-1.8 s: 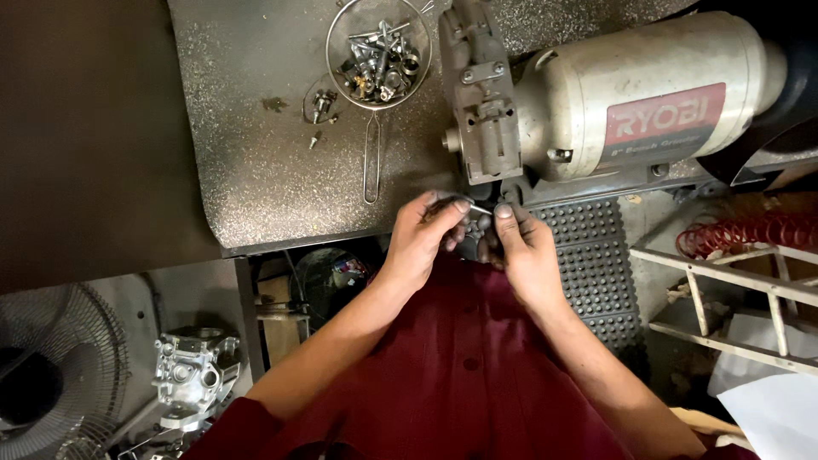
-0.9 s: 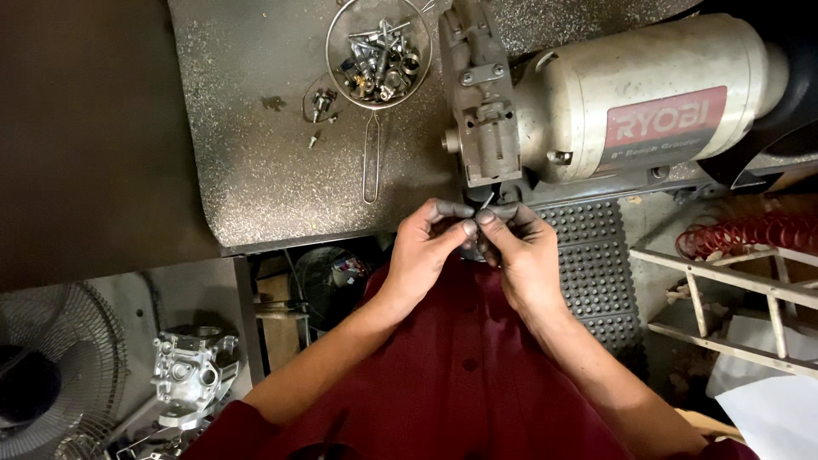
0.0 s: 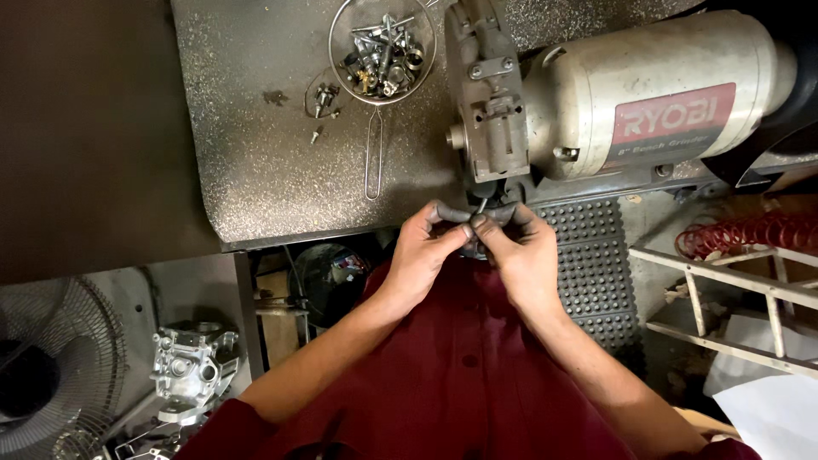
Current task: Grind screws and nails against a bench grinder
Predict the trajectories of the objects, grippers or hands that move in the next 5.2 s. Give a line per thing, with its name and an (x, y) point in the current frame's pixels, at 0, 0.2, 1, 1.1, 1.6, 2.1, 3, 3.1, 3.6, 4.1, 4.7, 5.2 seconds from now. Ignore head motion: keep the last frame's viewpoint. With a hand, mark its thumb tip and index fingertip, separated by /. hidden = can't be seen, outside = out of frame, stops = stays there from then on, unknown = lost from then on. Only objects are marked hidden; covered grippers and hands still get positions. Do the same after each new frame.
long thin silver screw: (482, 207) (479, 208) (483, 204) (484, 204) (482, 204) (478, 201) (480, 203) (481, 203) (477, 201) (480, 203) (481, 213) (412, 193)
left hand: (470, 228)/(467, 216) (470, 230)/(466, 220) (474, 214)/(473, 207) (476, 213)/(474, 204) (478, 203)/(473, 204) (481, 207)/(476, 206) (478, 208)/(474, 209) (483, 207)/(478, 208) (478, 204)/(472, 204) (482, 208)/(477, 204) (474, 222)/(468, 208) (399, 199)/(395, 187)
right hand: (480, 218)/(484, 223) (476, 218)/(480, 223) (498, 205)/(482, 223) (501, 206)/(484, 222) (506, 196)/(482, 222) (496, 202)/(482, 217) (491, 211)/(482, 225) (493, 212)/(483, 226) (493, 202)/(479, 222) (486, 209)/(480, 225) (485, 213)/(475, 225) (423, 196)/(414, 210)

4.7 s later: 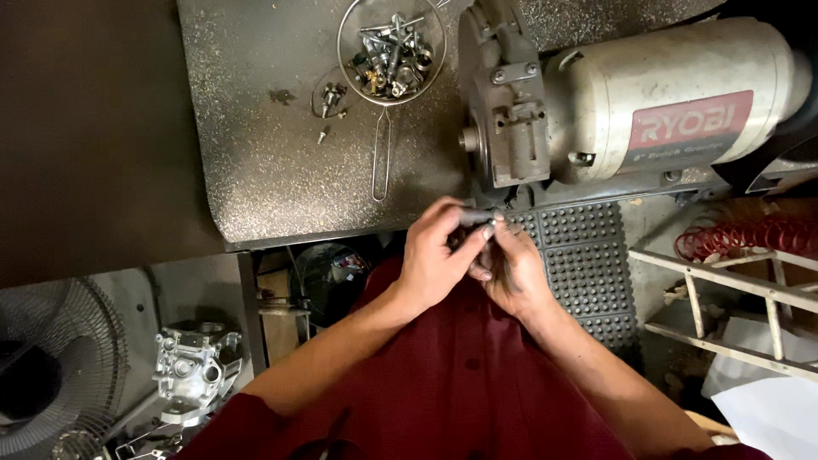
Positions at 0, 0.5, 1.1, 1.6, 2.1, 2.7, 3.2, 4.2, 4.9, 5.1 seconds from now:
long thin silver screw: (495, 218) (426, 197) (350, 135) (359, 101) (349, 31) hidden hidden hidden hidden hidden
thin dark wire ring: (330, 95) (330, 95) (330, 95) (330, 95) (335, 91) (330, 100) (322, 123) stops
left hand: (488, 228)/(483, 213) (414, 204)/(410, 192) (295, 147)/(289, 141) (304, 115)/(295, 105) (319, 97)/(314, 81) (304, 122)/(304, 109) (298, 137)/(288, 122) (279, 146)/(276, 136) (273, 145)/(266, 131) (270, 137)/(262, 122)
right hand: (497, 218)/(486, 229) (436, 201)/(426, 214) (354, 145)/(354, 156) (358, 109)/(361, 121) (347, 37)/(355, 30) (315, 118)/(328, 112) (322, 121)/(328, 116) (314, 155)/(334, 162) (325, 160)/(335, 152) (321, 161)/(327, 151)

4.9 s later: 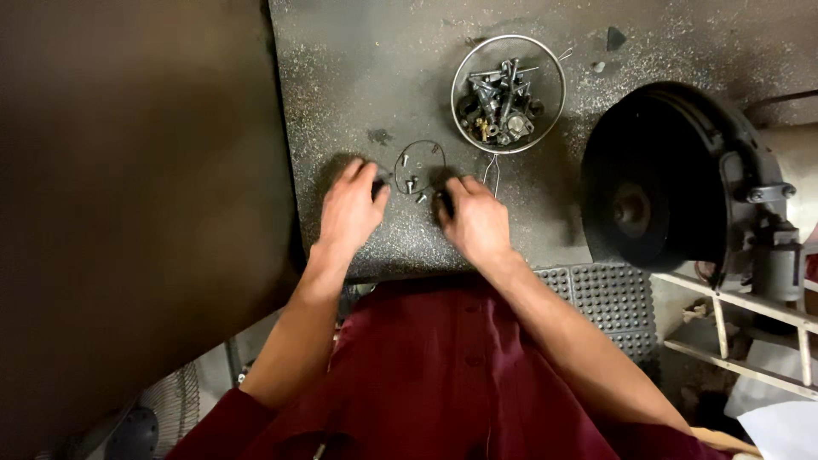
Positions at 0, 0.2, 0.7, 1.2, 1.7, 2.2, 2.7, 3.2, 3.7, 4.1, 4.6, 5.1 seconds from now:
short silver screw: (410, 185) (410, 185) (414, 182) (455, 206) (543, 251) (621, 297) (640, 289) (644, 284) (641, 284) (652, 289) hidden hidden
left hand: (387, 192)/(378, 178) (386, 186)/(378, 170) (411, 194)/(401, 176) (451, 216)/(453, 199) (543, 259)/(545, 244) (624, 310)/(620, 297) (650, 305)/(640, 296) (646, 297)/(639, 290) (642, 294)/(637, 298) (657, 312)/(659, 308) (652, 327)/(662, 301) (552, 299)/(544, 299)
right hand: (442, 211)/(452, 203) (441, 213)/(447, 203) (434, 214)/(444, 205) (462, 212)/(455, 210) (550, 257)/(549, 252) (632, 307)/(625, 300) (647, 302)/(642, 296) (656, 293)/(652, 290) (662, 293)/(659, 294) (666, 296)/(666, 289) (665, 298)/(661, 292) (592, 324)/(585, 315)

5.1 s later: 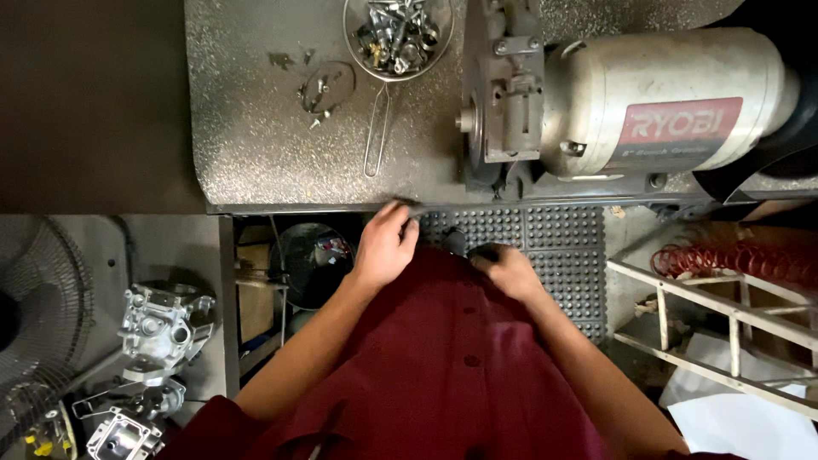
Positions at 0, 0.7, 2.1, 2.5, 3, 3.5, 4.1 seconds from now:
small silver screw: (318, 120) (318, 120) (318, 120) (318, 120) (311, 107) (367, 189) (469, 193)
left hand: (417, 222)/(411, 222) (389, 263)/(390, 259) (304, 321)/(308, 321) (298, 173)/(291, 172) (317, 126)/(306, 124) (355, 189)/(356, 179) (458, 199)/(458, 193)
right hand: (469, 260)/(472, 257) (479, 265)/(480, 261) (384, 295)/(394, 303) (353, 210)/(366, 222) (355, 169)/(366, 182) (369, 198)/(369, 192) (468, 202)/(476, 201)

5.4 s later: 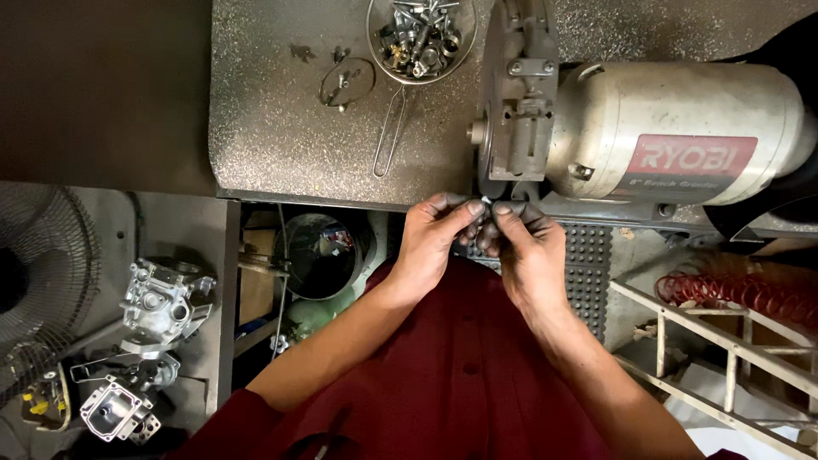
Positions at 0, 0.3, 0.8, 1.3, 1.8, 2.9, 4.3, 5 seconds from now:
right hand: (495, 207)/(493, 215) (498, 206)/(492, 217) (500, 203)/(489, 220) (504, 208)/(492, 224) (492, 211)/(491, 221) (502, 202)/(489, 214) (504, 217)/(494, 234) (491, 207)/(492, 211)

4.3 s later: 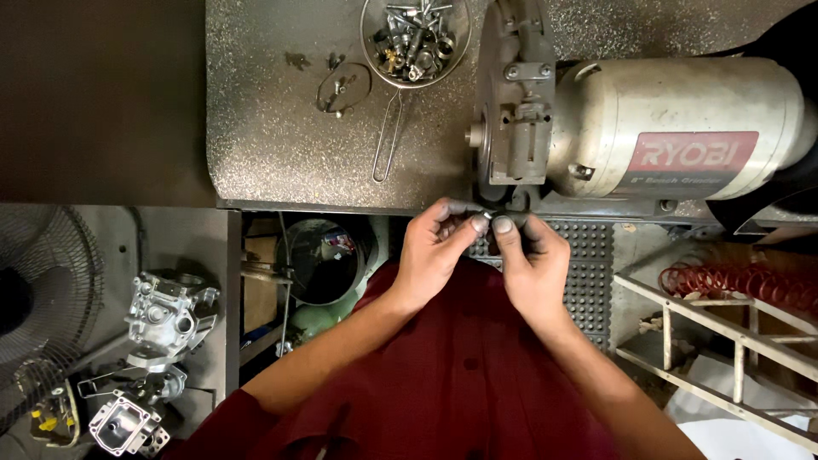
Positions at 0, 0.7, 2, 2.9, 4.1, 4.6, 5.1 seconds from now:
small silver screw: (487, 215) (484, 202) (496, 201) (496, 201) (492, 210) (494, 203) (493, 202)
right hand: (505, 217)/(496, 236) (492, 207)/(493, 212) (503, 210)/(499, 214) (503, 212)/(501, 213) (498, 214)/(500, 214) (488, 204)/(491, 208) (488, 205)/(491, 207)

